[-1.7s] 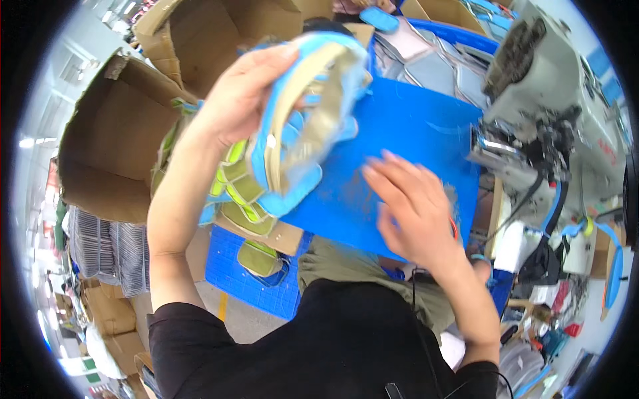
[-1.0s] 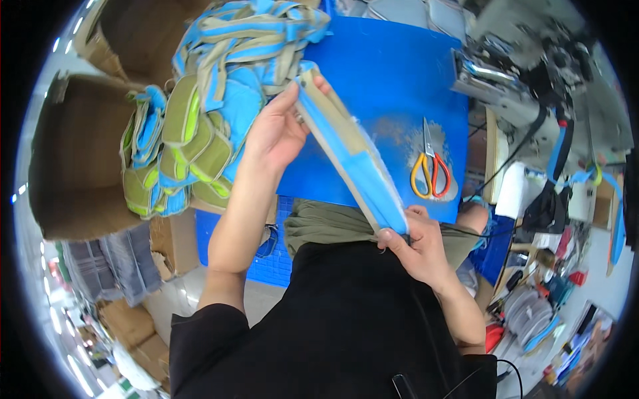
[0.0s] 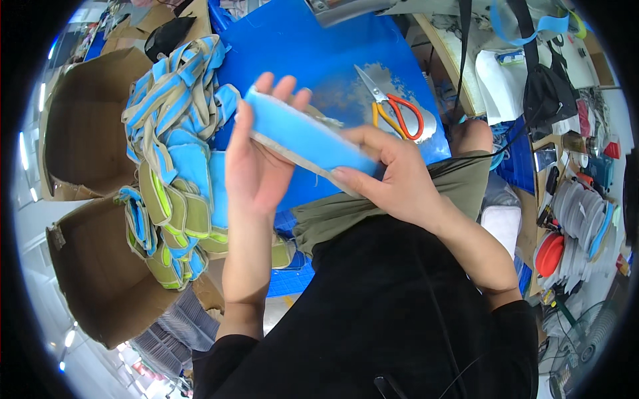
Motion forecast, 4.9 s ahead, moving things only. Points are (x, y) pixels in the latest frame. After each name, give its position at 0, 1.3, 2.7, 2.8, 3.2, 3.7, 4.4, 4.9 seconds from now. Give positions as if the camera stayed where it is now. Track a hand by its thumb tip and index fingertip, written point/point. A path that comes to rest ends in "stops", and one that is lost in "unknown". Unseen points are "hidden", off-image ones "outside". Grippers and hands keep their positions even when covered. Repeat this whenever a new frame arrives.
blue and beige zippered fabric loop: (310, 140) (293, 139) (321, 199) (311, 202) (334, 198) (338, 196) (318, 209) (334, 181)
left hand: (239, 105)/(267, 78) (203, 114)/(217, 73) (303, 214)/(285, 172) (313, 220)/(306, 177) (324, 210)/(308, 188) (321, 192)/(304, 186) (298, 208)/(290, 195) (159, 237)/(137, 217)
right hand: (339, 175)/(337, 143) (340, 163)/(354, 166) (339, 203)/(336, 193) (343, 208)/(339, 197) (371, 201)/(373, 191) (366, 189)/(374, 183) (337, 192)/(342, 189) (356, 180)/(363, 177)

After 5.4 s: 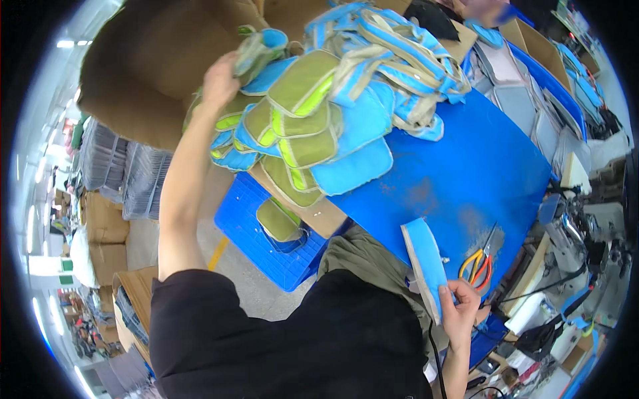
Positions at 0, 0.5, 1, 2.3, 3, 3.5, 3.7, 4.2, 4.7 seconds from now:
blue and beige zippered fabric loop: (426, 267) (451, 271) (456, 275) (459, 279) (447, 292) (441, 297) (452, 291) (460, 308) (468, 313)
green mesh pouch panel with blue back: hidden (379, 134) (391, 131) (371, 122) (429, 134) (471, 170) (480, 227) (476, 266) (465, 269)
stack of green and blue pouch panels: (260, 52) (385, 147) (388, 144) (448, 174) stops
left hand: (228, 77)/(238, 54) (352, 203)/(378, 183) (358, 169)/(372, 152) (332, 133)/(337, 110) (371, 108)/(384, 93) (408, 148)/(434, 141) (420, 205)/(439, 195) (492, 216)/(492, 216) (486, 217)/(490, 220)
right hand: (442, 288)/(444, 290) (466, 290)/(464, 294) (471, 291)/(468, 294) (474, 295)/(470, 298) (446, 312)/(450, 309) (438, 311)/(442, 306) (454, 288)/(456, 283) (461, 304)/(463, 302) (470, 308)/(473, 306)

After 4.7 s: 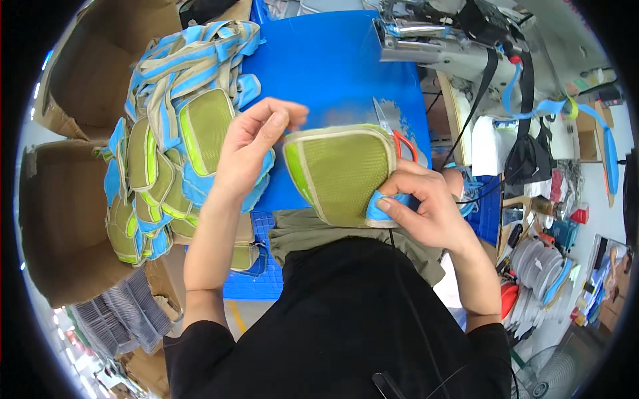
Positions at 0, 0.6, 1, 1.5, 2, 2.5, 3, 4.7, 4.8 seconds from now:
blue and beige zippered fabric loop: (387, 209) (387, 221) (383, 227) (398, 205) (382, 213) (334, 175) (348, 175) (333, 195) (334, 196)
green mesh pouch panel with blue back: (339, 175) (339, 199) (333, 207) (337, 168) (328, 126) (319, 135) (347, 125) (342, 163) (343, 164)
left hand: (293, 119)/(308, 115) (353, 140)/(352, 158) (364, 167)/(342, 181) (327, 137)/(327, 141) (281, 99)/(287, 110) (285, 158)/(288, 146) (344, 160)/(342, 160) (310, 173)/(293, 181) (312, 174)/(295, 181)
right hand: (384, 203)/(387, 199) (388, 219)/(389, 213) (382, 224)/(382, 217) (398, 203)/(399, 193) (387, 256)/(376, 247) (372, 175)/(373, 168) (383, 172)/(386, 164) (371, 190)/(392, 200) (372, 191)/(394, 201)

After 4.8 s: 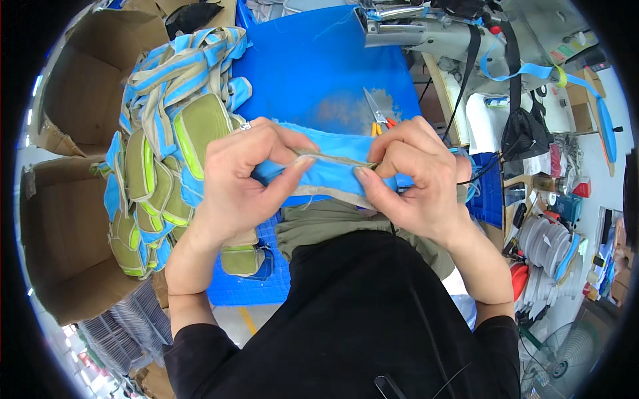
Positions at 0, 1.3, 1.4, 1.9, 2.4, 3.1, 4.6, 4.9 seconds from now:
blue and beige zippered fabric loop: (329, 180) (339, 121) (339, 102) (334, 70) (333, 64) (352, 54) (363, 78) (359, 80)
green mesh pouch panel with blue back: (334, 147) (392, 147) (394, 136) (380, 107) (370, 101) (385, 90) (387, 60) (386, 64)
left hand: (305, 160)/(289, 168) (348, 67)/(329, 52) (346, 51)/(331, 40) (338, 10)/outside outside (373, 40)/(366, 34) (371, 145)/(377, 127) (373, 149)/(380, 132)
right hand: (367, 172)/(390, 179) (373, 113)/(353, 99) (375, 97)/(354, 84) (373, 50)/(355, 41) (378, 38)/(365, 36) (384, 50)/(367, 47) (390, 70)/(375, 99) (385, 71)/(383, 94)

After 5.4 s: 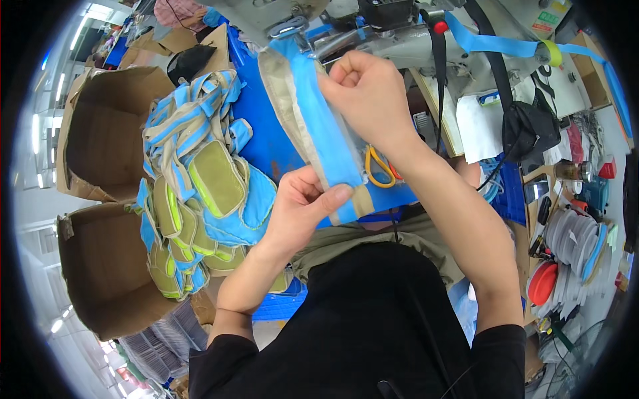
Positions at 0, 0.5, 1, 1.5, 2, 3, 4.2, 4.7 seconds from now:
blue and beige zippered fabric loop: (313, 125) (313, 128) (312, 126) (313, 128) (294, 129) (308, 102) (307, 94) (285, 94)
green mesh pouch panel with blue back: (327, 95) (337, 104) (337, 106) (338, 102) (333, 99) hidden hidden (308, 73)
left hand: (345, 191)/(351, 175) (347, 200)/(352, 188) (340, 195)/(348, 180) (282, 90)/(285, 80) (303, 99)/(296, 88) (317, 121)/(324, 97) (321, 92)/(319, 76) (303, 87)/(289, 66)
right hand: (317, 90)/(337, 89) (344, 156)/(355, 158) (346, 180)/(354, 189) (344, 177)/(362, 193) (310, 183)/(323, 190) (336, 122)/(336, 113) (323, 93)/(324, 79) (306, 91)/(320, 81)

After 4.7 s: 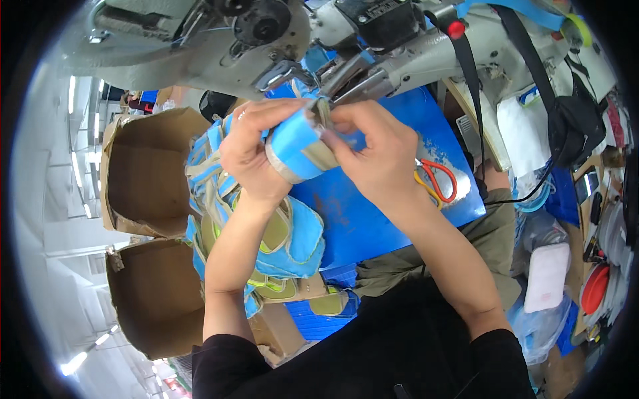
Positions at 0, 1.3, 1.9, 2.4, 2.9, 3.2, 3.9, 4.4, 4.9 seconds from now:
blue and beige zippered fabric loop: (302, 140) (315, 144) (331, 139) (331, 142) (310, 151) (309, 156) (313, 154) (321, 149) (328, 140)
green mesh pouch panel with blue back: (321, 112) (331, 116) hidden hidden (340, 143) (341, 148) (343, 144) (342, 140) hidden
left hand: (319, 129)/(298, 110) (318, 130)/(305, 117) (335, 141)/(335, 115) (330, 136)/(328, 107) (319, 133)/(315, 106) (322, 153)/(320, 113) (315, 147)/(313, 118) (337, 152)/(312, 124) (313, 159)/(322, 140)
right hand: (325, 130)/(338, 117) (340, 133)/(338, 118) (354, 138)/(344, 122) (353, 137)/(342, 123) (337, 136)/(327, 126) (340, 145)/(328, 127) (489, 335)/(478, 270) unknown

